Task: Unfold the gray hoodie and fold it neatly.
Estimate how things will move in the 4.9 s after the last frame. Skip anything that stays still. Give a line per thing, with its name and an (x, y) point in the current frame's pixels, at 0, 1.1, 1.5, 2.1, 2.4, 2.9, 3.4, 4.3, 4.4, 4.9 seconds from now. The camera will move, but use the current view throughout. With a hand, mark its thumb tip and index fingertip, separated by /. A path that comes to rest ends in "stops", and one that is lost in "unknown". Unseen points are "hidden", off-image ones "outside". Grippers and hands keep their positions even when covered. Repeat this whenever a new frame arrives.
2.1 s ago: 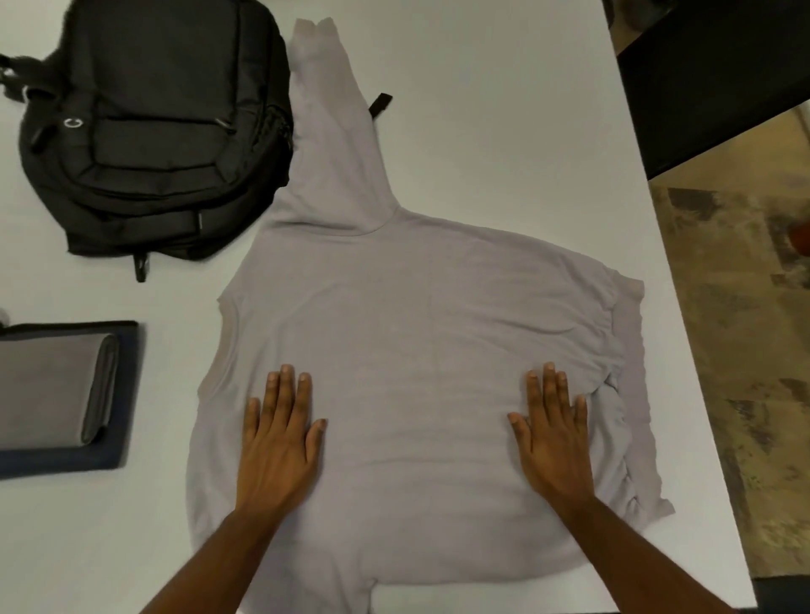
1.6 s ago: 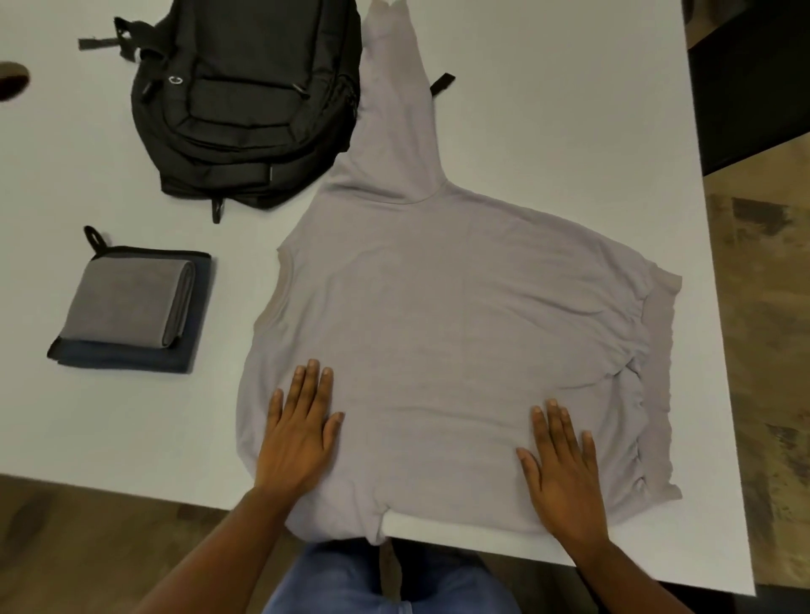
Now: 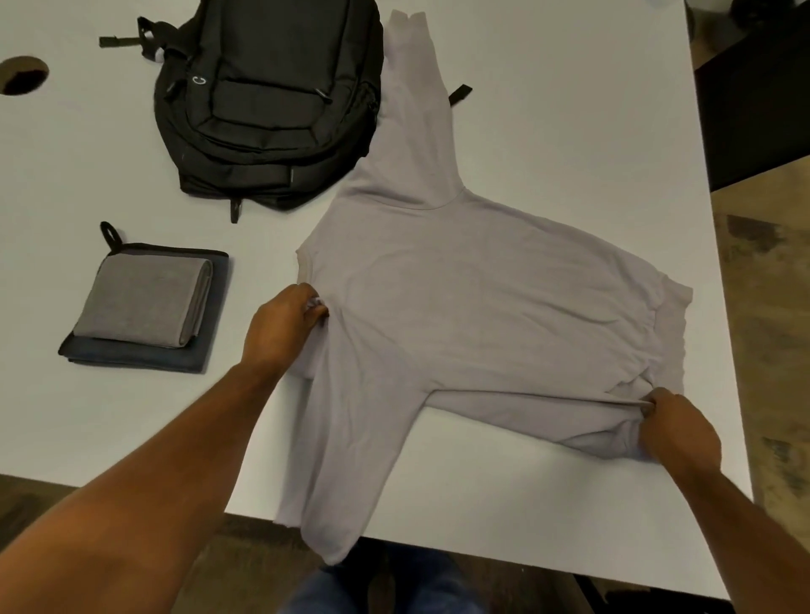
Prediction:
gray sweatshirt: (468, 323) (464, 312) (466, 312) (471, 305) (465, 306) (462, 308) (455, 317) (461, 322) stops
left hand: (318, 305)/(311, 308) (271, 386)/(270, 351) (253, 356)/(263, 344) (274, 339)/(271, 324) (267, 336)/(272, 335) (288, 314)/(280, 329) (284, 340)/(272, 351) (345, 368)/(339, 345) (339, 375)/(331, 337) (326, 372)/(315, 333)
right hand: (657, 416)/(651, 409) (364, 514)/(342, 495) (399, 404)/(390, 401) (456, 350)/(465, 333) (574, 404)/(588, 380) (658, 439)/(670, 452) (669, 454)/(680, 451) (499, 430)/(520, 385) (503, 426)/(521, 384) (428, 381)/(442, 382)

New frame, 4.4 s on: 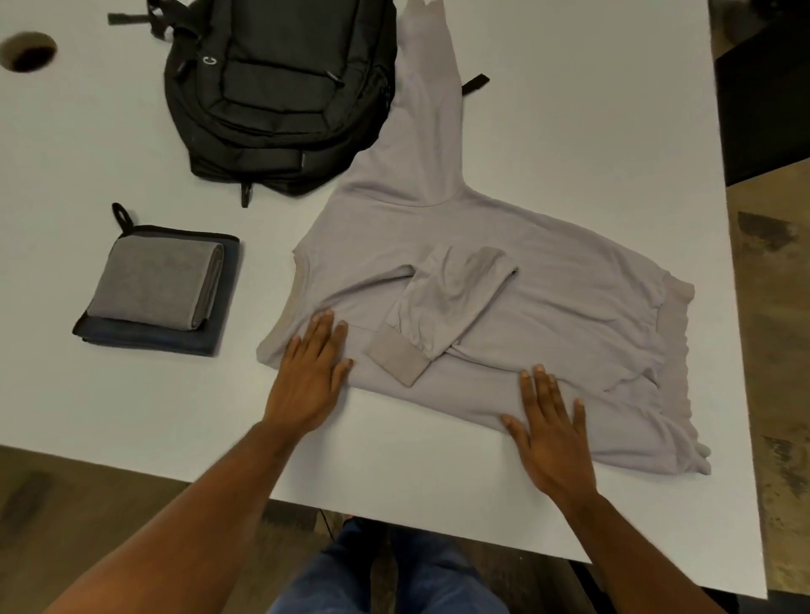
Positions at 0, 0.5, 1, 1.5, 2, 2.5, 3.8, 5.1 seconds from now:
left hand: (349, 361)/(341, 323) (336, 358)/(325, 319) (350, 331)/(358, 329) (390, 303)/(408, 324) (302, 291)/(370, 307) (347, 312)/(341, 313) (287, 342)/(287, 358) (293, 363)/(301, 345)
right hand: (510, 416)/(529, 375) (437, 369)/(451, 371) (443, 312)/(444, 301) (578, 53)/(578, 35) (696, 323)/(635, 281) (696, 433)/(694, 443) (663, 388)/(670, 378) (436, 334)/(457, 297)

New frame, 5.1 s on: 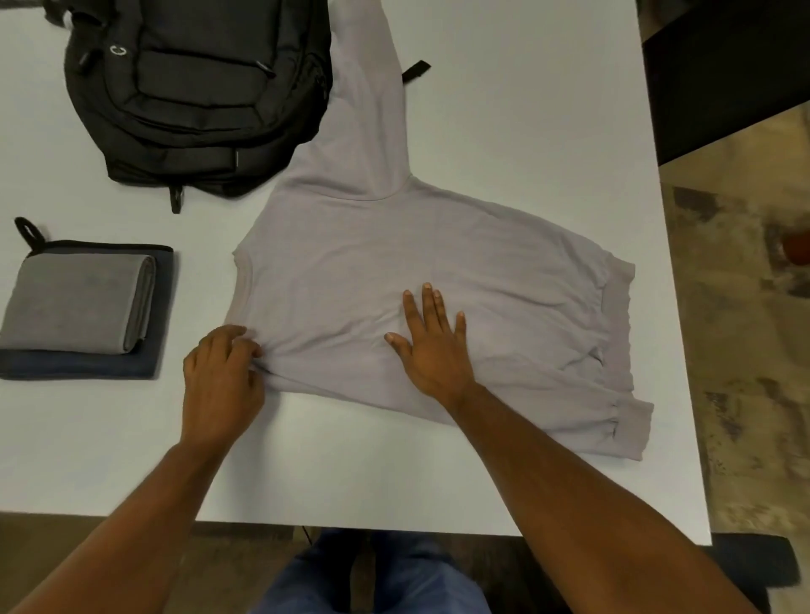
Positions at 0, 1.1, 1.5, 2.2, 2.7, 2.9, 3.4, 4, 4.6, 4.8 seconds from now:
gray sweatshirt: (420, 304) (428, 295) (436, 294) (436, 294) (434, 300) (431, 313) (430, 343) (421, 328) (406, 303) (402, 302)
left hand: (245, 377)/(251, 358) (444, 311)/(442, 314) (469, 362)/(471, 333) (365, 343)/(354, 304) (332, 347)/(313, 309) (333, 362)/(314, 321) (342, 387)/(319, 351) (331, 281)/(310, 245) stops
right hand: (392, 332)/(411, 293) (589, 373)/(588, 379) (485, 377)/(488, 350) (504, 388)/(517, 348) (528, 378)/(543, 345) (529, 393)/(545, 357) (536, 412)/(551, 383) (418, 176)/(432, 157) (387, 107)/(390, 90) (395, 93)/(397, 79)

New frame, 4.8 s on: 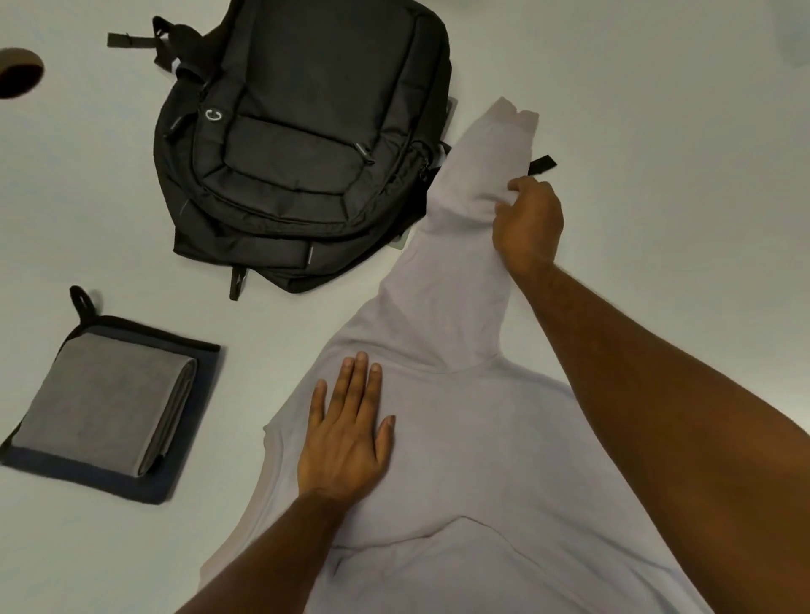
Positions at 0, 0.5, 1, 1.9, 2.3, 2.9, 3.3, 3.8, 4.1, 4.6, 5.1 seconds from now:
gray sweatshirt: (468, 487) outside outside (501, 610) outside outside outside outside outside outside outside
left hand: (387, 417)/(371, 367) (343, 397)/(336, 362) (340, 435)/(334, 416) (289, 503)/(292, 512) (259, 478)/(260, 483) (304, 443)/(284, 436) (298, 420)/(282, 424) (297, 419)/(278, 423) (380, 457)/(349, 415) (343, 461)/(331, 410) (296, 546)/(311, 501)
right hand: (510, 204)/(515, 185) (555, 350)/(565, 353) (605, 542)/(619, 500) outside/(714, 600) outside outside outside/(705, 611) (708, 602)/(752, 566) (638, 591)/(672, 542) outside/(511, 578) outside

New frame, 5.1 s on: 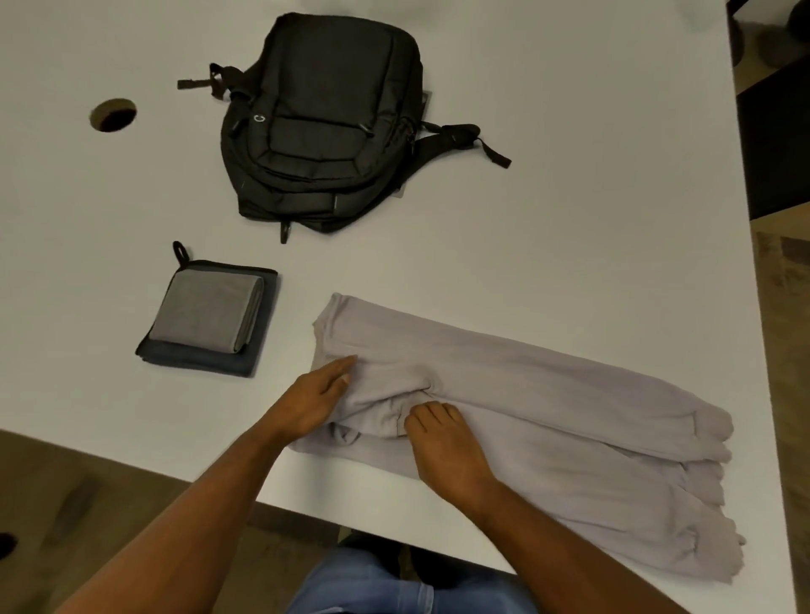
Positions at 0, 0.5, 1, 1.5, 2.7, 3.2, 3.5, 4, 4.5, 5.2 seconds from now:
gray sweatshirt: (513, 430) (507, 440) (511, 446) (520, 426) (504, 416) (506, 413) (499, 412) (494, 411) (499, 421) (497, 420)
left hand: (346, 376)/(353, 358) (338, 384)/(351, 370) (348, 381)/(351, 382) (348, 325)/(354, 331) (389, 308)/(372, 303) (359, 312)/(358, 333) (359, 304)/(355, 316) (368, 306)/(363, 329) (364, 323)/(358, 339) (391, 405)/(372, 410)
right hand: (430, 438)/(413, 434) (685, 486)/(665, 478) outside (752, 431)/(726, 435) (686, 397)/(696, 384) (432, 413)/(430, 418) (450, 422)/(459, 444) (619, 435)/(629, 436) (671, 436)/(695, 457) (653, 509)/(673, 500)

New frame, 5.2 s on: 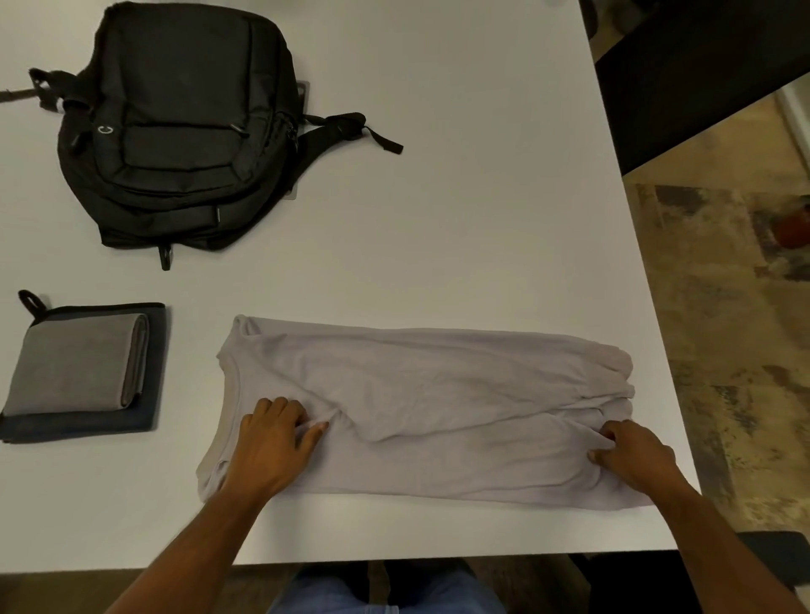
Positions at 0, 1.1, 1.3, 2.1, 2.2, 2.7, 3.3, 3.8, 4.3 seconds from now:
gray sweatshirt: (424, 415) (431, 413) (431, 413) (428, 412) (424, 415) (424, 415) (415, 420) (424, 415) (407, 418)
left hand: (319, 422)/(301, 432) (351, 446)/(356, 401) (359, 451)/(386, 400) (339, 424)/(368, 394) (335, 438)/(363, 404) (406, 425)/(400, 383) (485, 406)/(480, 361) (489, 402)/(482, 358) (539, 370)/(540, 369)
right hand: (583, 457)/(597, 444) (574, 411)/(565, 366) (578, 401)/(564, 363) (593, 386)/(584, 352) (588, 410)/(574, 372) (534, 402)/(555, 370) (579, 398)/(630, 410) (589, 396)/(613, 398) (530, 398)/(538, 384)

